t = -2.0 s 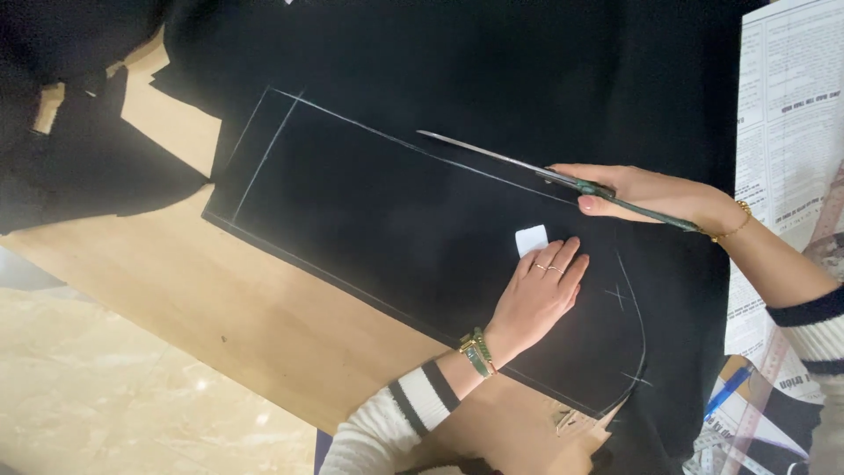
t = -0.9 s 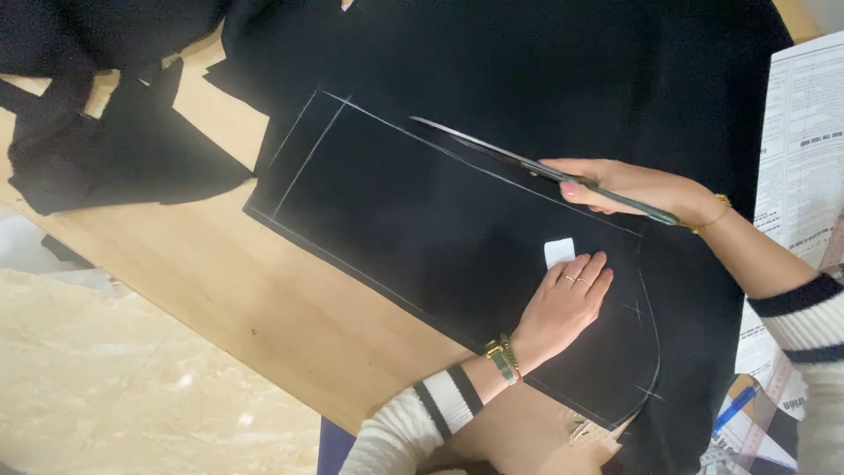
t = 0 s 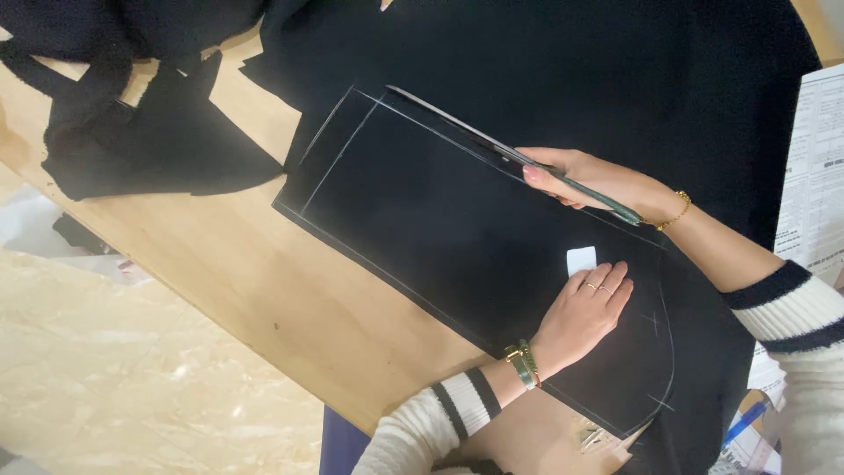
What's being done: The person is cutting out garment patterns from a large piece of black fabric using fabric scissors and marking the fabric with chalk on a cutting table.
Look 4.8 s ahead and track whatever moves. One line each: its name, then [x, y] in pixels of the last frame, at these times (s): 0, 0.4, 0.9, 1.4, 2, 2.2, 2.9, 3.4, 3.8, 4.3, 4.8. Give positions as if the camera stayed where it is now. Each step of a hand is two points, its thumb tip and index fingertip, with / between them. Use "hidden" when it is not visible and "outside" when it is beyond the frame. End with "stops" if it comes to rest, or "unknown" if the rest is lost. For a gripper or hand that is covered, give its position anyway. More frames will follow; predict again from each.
green-handled fabric scissors: [520, 157] [511, 158] [487, 159] [477, 158] [476, 159] [479, 171] [422, 304] [302, 228] [300, 174] [305, 176] [269, 140]
left hand: [615, 305]/[629, 286] [616, 304]/[631, 285] [616, 302]/[629, 284] [614, 302]/[630, 283] [616, 300]/[632, 285] [621, 304]/[635, 295] [325, 144]/[322, 113] [301, 83]/[316, 72] [292, 75]/[310, 67] stops
right hand: [520, 169]/[511, 157] [511, 169]/[503, 158] [493, 172]/[481, 173] [478, 169]/[470, 170] [471, 172]/[469, 163] [470, 181]/[471, 173] [454, 314]/[400, 333] [310, 228]/[303, 220] [300, 167]/[304, 164] [312, 168]/[314, 171] [287, 126]/[248, 139]

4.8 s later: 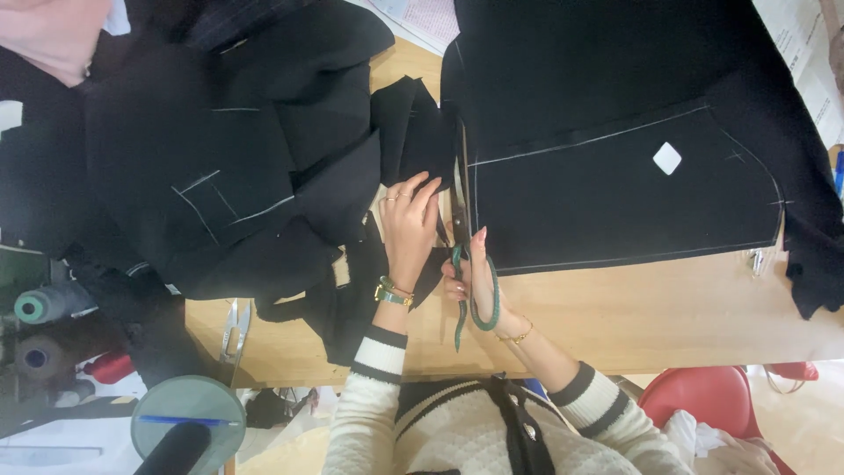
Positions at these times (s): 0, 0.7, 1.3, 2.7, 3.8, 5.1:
green-handled fabric scissors: [466, 241] [492, 251] [571, 249] [592, 128] [647, 245] [820, 258]
left hand: [435, 194]/[442, 182] [413, 177]/[417, 165] [458, 165]/[452, 157] [469, 158]/[452, 150] [486, 190]/[473, 174] [469, 242]/[454, 224]
right hand: [484, 224]/[438, 252] [529, 244]/[469, 254] [588, 261]/[562, 250] [608, 136]/[564, 135] [650, 274]/[650, 236] [787, 276]/[830, 260]

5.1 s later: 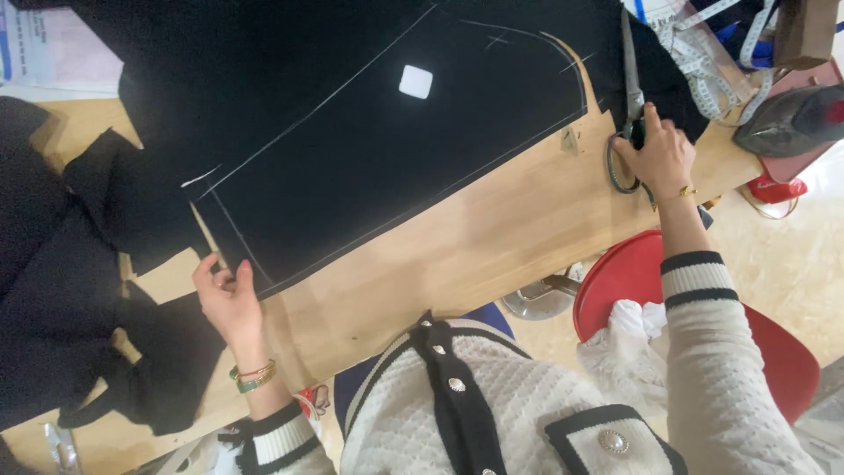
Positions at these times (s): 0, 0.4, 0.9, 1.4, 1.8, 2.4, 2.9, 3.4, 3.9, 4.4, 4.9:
green-handled fabric scissors: [634, 108] [635, 116] [635, 116] [635, 116] [636, 106] [619, 186] [503, 250] [486, 202] [484, 187] stops
black fabric sleeve piece with chalk outline: [389, 142] [374, 176] [363, 214] [376, 205] [396, 205] [396, 205] [398, 200] [400, 188] stops
left hand: [242, 268]/[214, 259] [229, 324]/[201, 314] [312, 299]/[294, 275] [426, 278]/[438, 239] [460, 264]/[461, 223] [491, 202]/[493, 173] [484, 174]/[488, 170] stops
right hand: [613, 142]/[647, 105] [481, 197]/[489, 169] [445, 256]/[454, 228] [572, 217]/[593, 193] [618, 153]/[646, 125] [593, 228]/[606, 207] [515, 266]/[497, 240] [491, 212]/[484, 202] [478, 193]/[482, 193] stops

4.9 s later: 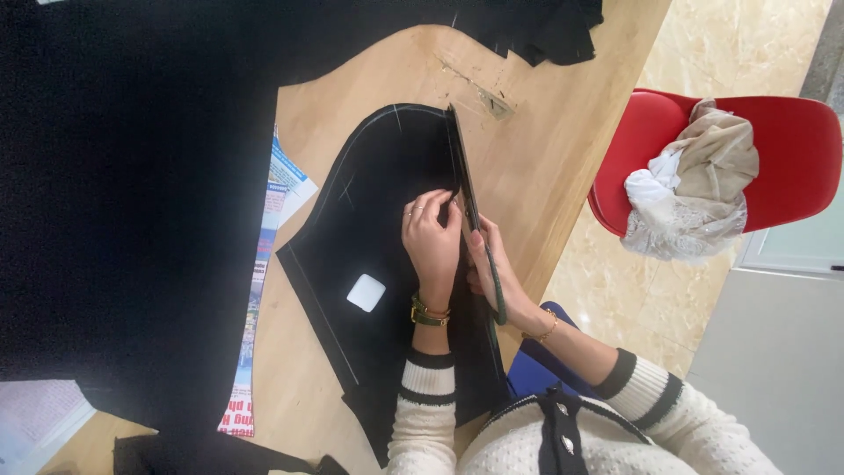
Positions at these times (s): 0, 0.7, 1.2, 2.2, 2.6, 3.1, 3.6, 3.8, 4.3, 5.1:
green-handled fabric scissors: [473, 222] [515, 213] [561, 191] [514, 46] [527, 48] stops
white tailor's chalk: [365, 293] [365, 293] [365, 293] [365, 293] [370, 299] [424, 310] [500, 153] [505, 122] [493, 159] [491, 180]
black fabric sleeve piece with chalk outline: [397, 280] [398, 281] [405, 290] [406, 295] [405, 300] [399, 351] [406, 365] [404, 367] [408, 369] [412, 369]
left hand: [452, 205]/[452, 198] [462, 199]/[455, 198] [463, 201]/[461, 197] [419, 403]/[390, 437] [417, 445]/outside outside [483, 251]/[476, 251] [484, 206]/[480, 216] stops
right hand: [474, 232]/[469, 218] [527, 217]/[496, 210] [553, 233]/[572, 185] [511, 110]/[500, 72] [385, 312]/[362, 296] [431, 318]/[419, 303] [504, 158]/[499, 146] [508, 126]/[502, 115] [494, 163]/[485, 158] [494, 185]/[485, 183]

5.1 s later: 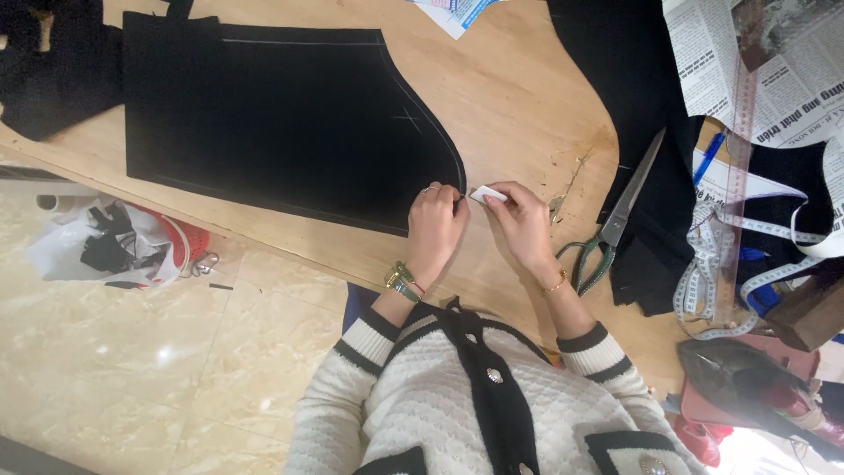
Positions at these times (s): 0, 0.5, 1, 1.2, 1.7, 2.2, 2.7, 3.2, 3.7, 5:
white tailor's chalk: [488, 195] [482, 193] [478, 191] [477, 192] [475, 191] [467, 191] [499, 186] [550, 188] stops
black fabric sleeve piece with chalk outline: [290, 127] [292, 126] [292, 125] [293, 126] [293, 129] [293, 128] [291, 129] [292, 130] [308, 133] [293, 125]
left hand: [462, 200]/[456, 202] [457, 197]/[456, 201] [456, 195]/[456, 199] [458, 197]/[457, 201] [457, 196]/[456, 201] [457, 195]/[456, 200] [456, 199]/[455, 203] [406, 231]/[400, 211] [414, 227]/[389, 188] [325, 169]/[328, 142]
right hand: [484, 197]/[485, 189] [476, 196]/[479, 189] [471, 192]/[471, 188] [470, 195]/[469, 190] [474, 195]/[473, 197] [465, 199]/[464, 196] [494, 194]/[495, 188] [550, 186]/[557, 171] [464, 169]/[483, 139] [458, 177]/[460, 168]

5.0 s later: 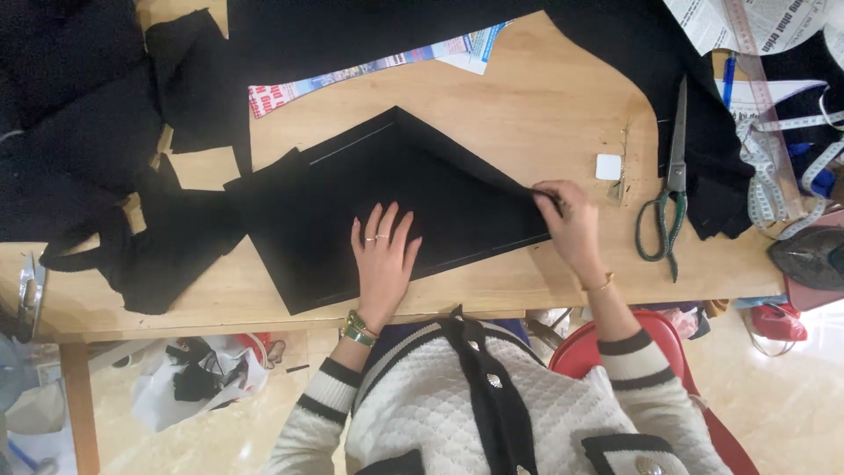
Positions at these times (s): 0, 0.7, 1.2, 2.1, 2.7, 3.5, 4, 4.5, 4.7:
white tailor's chalk: [608, 166] [602, 165] [604, 163] [469, 207] [549, 224] [617, 223] stops
black fabric sleeve piece with chalk outline: [389, 211] [402, 201] [393, 230] [391, 234] [391, 234] [400, 204] [397, 193] [410, 192] [404, 194]
left hand: [421, 236]/[414, 211] [425, 124]/[421, 106] [413, 247]/[430, 223] [419, 243]/[444, 219] [419, 240]/[443, 218] [374, 237]/[332, 224] [256, 278]/[236, 287] [203, 274]/[165, 278] [55, 241]/[24, 240]
right hand: [537, 194]/[537, 186] [602, 169]/[630, 161] [596, 164]/[617, 158] [471, 208]/[474, 206] [542, 227]/[547, 215] [470, 207]/[473, 172] [504, 174]/[505, 140] [460, 185]/[463, 148] [368, 233]/[363, 197]

